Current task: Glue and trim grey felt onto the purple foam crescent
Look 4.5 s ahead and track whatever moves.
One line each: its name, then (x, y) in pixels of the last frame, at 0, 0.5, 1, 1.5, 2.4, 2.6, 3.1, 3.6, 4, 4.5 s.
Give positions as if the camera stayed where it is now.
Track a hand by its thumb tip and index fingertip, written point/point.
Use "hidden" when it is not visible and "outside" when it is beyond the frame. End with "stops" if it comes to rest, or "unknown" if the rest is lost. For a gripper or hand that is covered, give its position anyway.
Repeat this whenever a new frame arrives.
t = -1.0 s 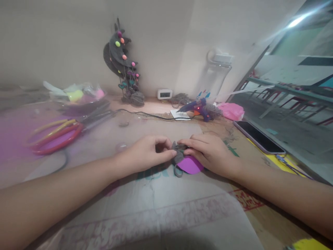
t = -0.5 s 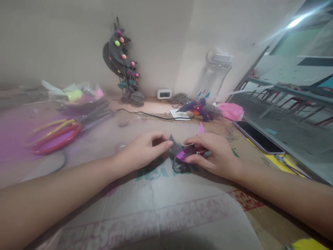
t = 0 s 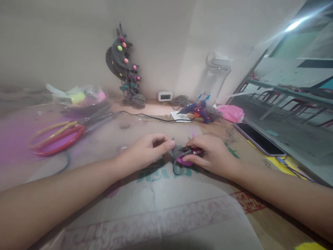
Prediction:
purple foam crescent with grey yarn: (183, 159) (185, 164) (186, 168) (185, 168) (191, 163) (182, 145) (180, 146) (174, 164) (176, 166) (174, 174)
small metal thread snips: (188, 151) (188, 152) (181, 154) (180, 155) (177, 136) stops
left hand: (174, 143)/(169, 152) (174, 143)/(168, 153) (176, 146)/(167, 156) (176, 147)/(167, 158) (173, 142)/(166, 152) (167, 133)/(159, 144) (169, 128)/(166, 139) (173, 134)/(170, 137) (174, 136)/(170, 143) (177, 144)/(172, 149)
right hand: (182, 160)/(188, 152) (184, 160)/(186, 151) (184, 159)/(178, 149) (183, 159)/(177, 152) (192, 130)/(186, 120) (185, 148)/(188, 139) (190, 137)/(189, 139) (180, 151)/(185, 158) (185, 146)/(182, 141) (182, 148)/(182, 150)

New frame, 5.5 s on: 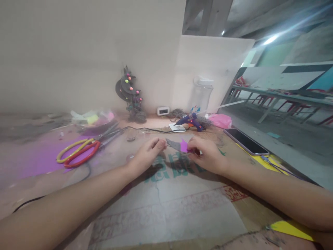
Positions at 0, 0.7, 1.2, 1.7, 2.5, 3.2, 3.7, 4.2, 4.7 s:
blue hot glue gun: (189, 121) (191, 120) (191, 120) (193, 128) (200, 152) stops
left hand: (165, 140)/(165, 148) (168, 144)/(163, 154) (169, 146)/(166, 155) (169, 144)/(163, 153) stops
right hand: (189, 151)/(188, 153) (197, 125)/(199, 119) (195, 127)/(195, 121) unknown

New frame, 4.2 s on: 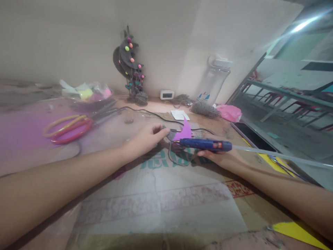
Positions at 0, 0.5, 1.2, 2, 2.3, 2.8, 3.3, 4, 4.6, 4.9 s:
purple foam crescent with grey yarn: (183, 133) (183, 132) (183, 131) (181, 135) (181, 136) (179, 138) (187, 134) (188, 135) (181, 117) (184, 123)
blue hot glue gun: (205, 144) (205, 143) (206, 141) (206, 138) (206, 137) (205, 137) (200, 121) (195, 107) stops
left hand: (170, 130)/(163, 139) (170, 130)/(162, 139) (170, 130)/(161, 139) (170, 130)/(162, 139) (171, 130)/(162, 139) (171, 131)/(164, 139) (172, 130)/(165, 138) (173, 130)/(166, 139) (164, 119)/(158, 130) (166, 123)/(159, 132)
right hand: (195, 151)/(202, 152) (195, 150)/(201, 149) (196, 147)/(200, 147) (198, 143)/(200, 142) stops

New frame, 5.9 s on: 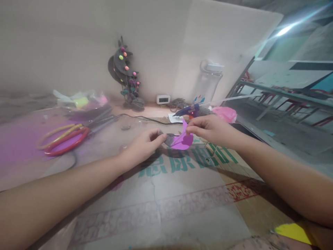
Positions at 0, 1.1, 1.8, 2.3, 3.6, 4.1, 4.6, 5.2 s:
purple foam crescent with grey yarn: (182, 141) (175, 128) (177, 130) (181, 141) (183, 152) (184, 155) (190, 161) (192, 156)
left hand: (168, 136)/(160, 145) (162, 129)/(156, 138) (164, 132)/(157, 141) (168, 136)/(161, 145) (172, 144)/(166, 151) (174, 147)/(168, 155) (175, 151)/(169, 158) (175, 147)/(168, 154)
right hand: (185, 130)/(187, 137) (181, 147)/(183, 140) (180, 143)/(178, 146) (184, 133)/(185, 137) (181, 139)/(183, 142) (179, 140)/(181, 142) (186, 139)/(189, 141) (199, 113)/(197, 114)

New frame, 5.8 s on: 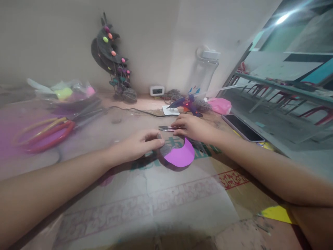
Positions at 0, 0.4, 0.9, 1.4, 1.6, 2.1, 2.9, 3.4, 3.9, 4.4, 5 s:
purple foam crescent with grey yarn: (180, 156) (183, 155) (177, 159) (177, 160) (177, 160) stops
small metal thread snips: (169, 129) (196, 83) (180, 146) (179, 147) (178, 148) (177, 149) (178, 150) (178, 149) (178, 149) (180, 144) (177, 149)
right hand: (174, 132)/(171, 128) (202, 92)/(194, 92) (185, 146)/(180, 139) (184, 149)/(180, 141) (183, 149)/(180, 141) (183, 151)/(179, 143) (184, 150)/(179, 141) (183, 150)/(178, 142) (183, 150)/(178, 143) (184, 146)/(177, 139) (180, 152)/(176, 144)

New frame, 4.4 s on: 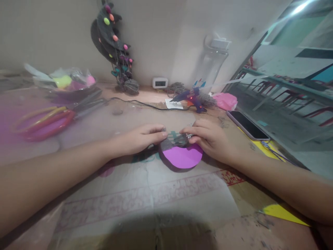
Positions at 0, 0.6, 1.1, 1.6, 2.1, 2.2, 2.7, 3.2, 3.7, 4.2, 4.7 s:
purple foam crescent with grey yarn: (182, 156) (180, 157) (181, 158) (182, 157) (180, 158) (180, 158) (180, 158) (181, 161) (180, 159) (183, 158) (190, 146)
small metal thread snips: (183, 138) (180, 144) (180, 143) (182, 139) (181, 144) (181, 144) (180, 145) (179, 147) (180, 145) (185, 132) (179, 116)
right hand: (188, 140)/(181, 134) (183, 147)/(179, 138) (184, 145)/(179, 137) (189, 140)/(181, 133) (184, 148)/(179, 138) (183, 149)/(179, 139) (184, 149)/(178, 140) (183, 149)/(178, 142) (183, 150)/(179, 142) (191, 132)/(183, 128) (190, 113)/(185, 110)

